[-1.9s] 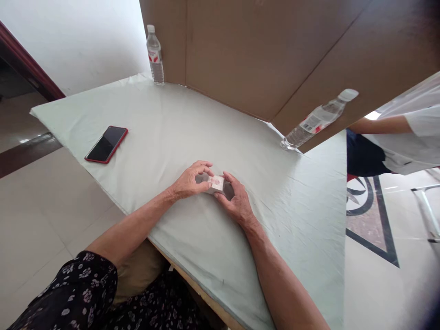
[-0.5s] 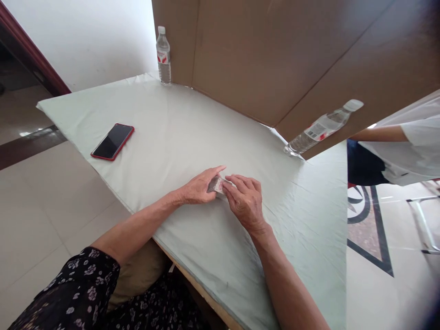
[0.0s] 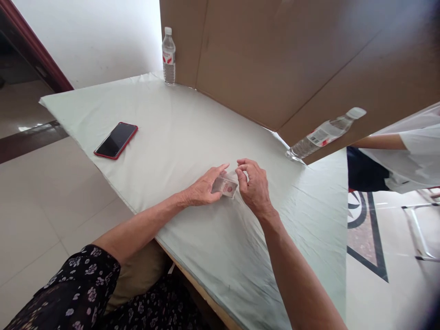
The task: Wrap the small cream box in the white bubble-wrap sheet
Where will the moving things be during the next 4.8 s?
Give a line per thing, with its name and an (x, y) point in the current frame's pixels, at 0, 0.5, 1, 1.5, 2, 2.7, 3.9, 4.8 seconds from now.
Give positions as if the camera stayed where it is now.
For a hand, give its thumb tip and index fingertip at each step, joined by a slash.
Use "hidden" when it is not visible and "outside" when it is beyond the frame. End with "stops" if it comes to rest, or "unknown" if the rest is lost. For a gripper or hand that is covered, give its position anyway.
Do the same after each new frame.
small cream box with red logo: (228, 189) (228, 192) (226, 195) (225, 194) (226, 186) (282, 210) stops
white bubble-wrap sheet: (226, 187) (229, 184) (227, 181) (230, 182) (228, 171) (228, 183) (224, 185) (223, 188)
left hand: (221, 194)/(230, 164) (224, 196)/(227, 163) (220, 184)/(222, 179) (221, 181)/(219, 178) (202, 174)/(201, 175) (219, 177)/(220, 165) (210, 200)/(220, 177) (202, 195)/(219, 176)
right hand: (239, 170)/(235, 172) (242, 154)/(239, 158) (255, 143)/(250, 145) (241, 180)/(239, 184) (254, 178)/(252, 181) (234, 203)/(227, 209) (235, 202)/(239, 183) (230, 211)/(232, 188)

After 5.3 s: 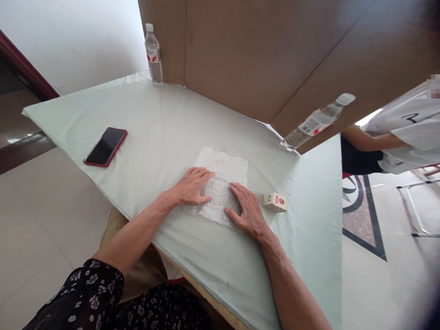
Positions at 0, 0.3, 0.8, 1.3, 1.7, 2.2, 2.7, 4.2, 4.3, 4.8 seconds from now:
small cream box with red logo: (276, 203) (276, 203) (276, 203) (256, 196) (219, 187) (219, 188) (218, 188) (223, 191) stops
left hand: (209, 199)/(217, 176) (206, 200)/(215, 175) (205, 201)/(214, 174) (205, 201)/(216, 174) (206, 203)/(216, 174) (203, 199)/(215, 174) (198, 196)/(215, 174) (215, 195)/(213, 197) (215, 193)/(214, 194) (224, 189)/(221, 189)
right hand: (226, 208)/(228, 185) (226, 209)/(227, 186) (238, 204)/(236, 188) (250, 202)/(255, 189) (217, 196)/(220, 177) (221, 197)/(222, 180) (221, 196)/(223, 178) (235, 193)/(229, 181) (229, 206)/(230, 181) (231, 187)/(233, 191)

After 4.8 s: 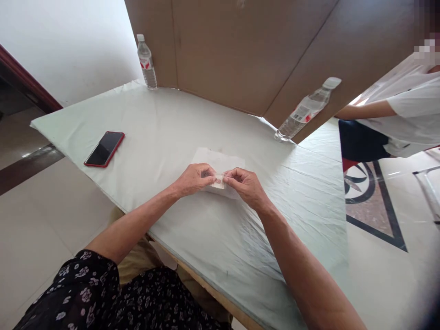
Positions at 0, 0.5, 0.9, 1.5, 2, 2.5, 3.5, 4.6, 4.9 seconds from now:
small cream box with red logo: (218, 182) (215, 196) (211, 198) hidden hidden hidden hidden (215, 203) (213, 200)
white bubble-wrap sheet: (219, 171) (219, 184) (220, 182) (216, 180) (215, 179) (219, 180) (228, 187) (223, 186) (219, 185)
left hand: (218, 179)/(215, 180) (216, 193)/(212, 194) (214, 193)/(212, 193) (192, 186)/(193, 178) (195, 189)/(186, 187) (198, 190)/(193, 185) (212, 194)/(211, 196) (208, 207)/(204, 199) (198, 193)/(193, 196)
right hand: (224, 177)/(227, 181) (224, 192)/(225, 195) (217, 202)/(212, 199) (209, 202)/(206, 192) (210, 201)/(205, 193) (209, 200)/(206, 194) (232, 200)/(229, 198) (223, 204)/(219, 198) (214, 205)/(211, 196)

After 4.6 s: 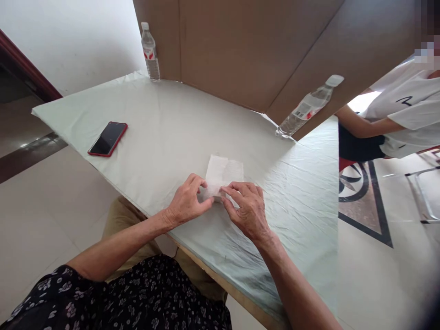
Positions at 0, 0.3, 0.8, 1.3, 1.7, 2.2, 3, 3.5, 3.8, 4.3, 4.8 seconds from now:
left hand: (209, 197)/(205, 190) (199, 184)/(195, 187) (211, 194)/(217, 189) (212, 195)/(219, 197) (210, 193)/(217, 198) (211, 195)/(217, 200) (217, 190)/(216, 191) (215, 191)/(219, 191) (218, 192)/(224, 190) stops
right hand: (223, 195)/(219, 189) (214, 196)/(212, 188) (225, 198)/(216, 191) (244, 197)/(247, 189) (235, 190)/(247, 176) (222, 182)/(235, 168) (233, 186)/(227, 169) (233, 167)/(225, 168) (226, 166)/(218, 162) (220, 163)/(226, 158) (220, 160)/(228, 161)

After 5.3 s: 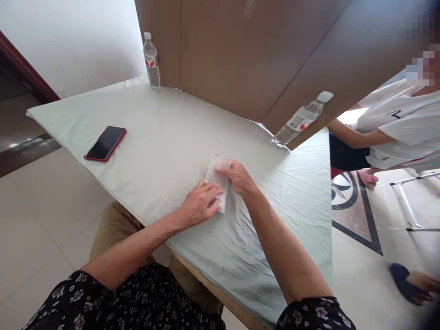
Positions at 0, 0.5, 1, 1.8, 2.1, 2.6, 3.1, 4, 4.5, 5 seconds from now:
small cream box with red logo: hidden hidden hidden (216, 199) (214, 188) (213, 184) (214, 184) (215, 185) (214, 185) (214, 189)
white bubble-wrap sheet: (218, 182) (220, 187) (210, 197) (217, 198) (216, 183) stops
left hand: (215, 198)/(224, 194) (214, 197)/(222, 192) (212, 196)/(210, 179) (211, 197)/(214, 189) (214, 179)/(208, 183) (212, 188)/(208, 162) (212, 187)/(212, 174) (213, 189)/(213, 178) (215, 185)/(212, 162) (214, 184)/(213, 162)
right hand: (216, 168)/(220, 165) (220, 176)/(217, 176) (215, 199)/(209, 195) (215, 205)/(214, 187) (215, 187)/(220, 167) (216, 184)/(226, 165) (217, 183)/(220, 175) (215, 187)/(222, 167) (214, 184)/(226, 165) (228, 169)/(226, 164)

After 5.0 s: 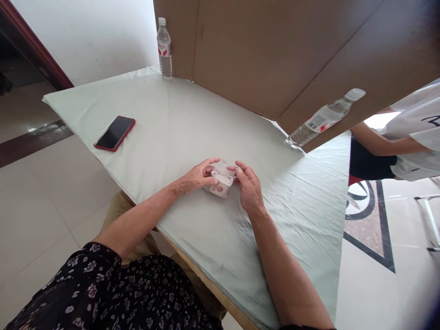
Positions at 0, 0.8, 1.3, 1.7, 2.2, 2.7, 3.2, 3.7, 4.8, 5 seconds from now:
small cream box with red logo: (219, 187) (218, 182) (219, 181) (220, 183) (220, 181) (221, 181) (221, 181) (221, 181) (223, 192) (217, 199)
left hand: (221, 183)/(221, 159) (221, 172)/(221, 171) (218, 170)/(219, 167) (215, 182)/(219, 161) (209, 186)/(217, 159) (211, 186)/(219, 162) (211, 185)/(218, 162) (215, 190)/(218, 165) (219, 196)/(227, 166) (221, 192)/(228, 171)
right hand: (236, 168)/(234, 162) (225, 178)/(220, 175) (222, 190)/(238, 162) (217, 190)/(229, 167) (218, 191)/(231, 167) (222, 189)/(233, 169) (234, 184)/(235, 175) (239, 182)/(237, 179) (244, 158)/(243, 161) (249, 147)/(247, 151)

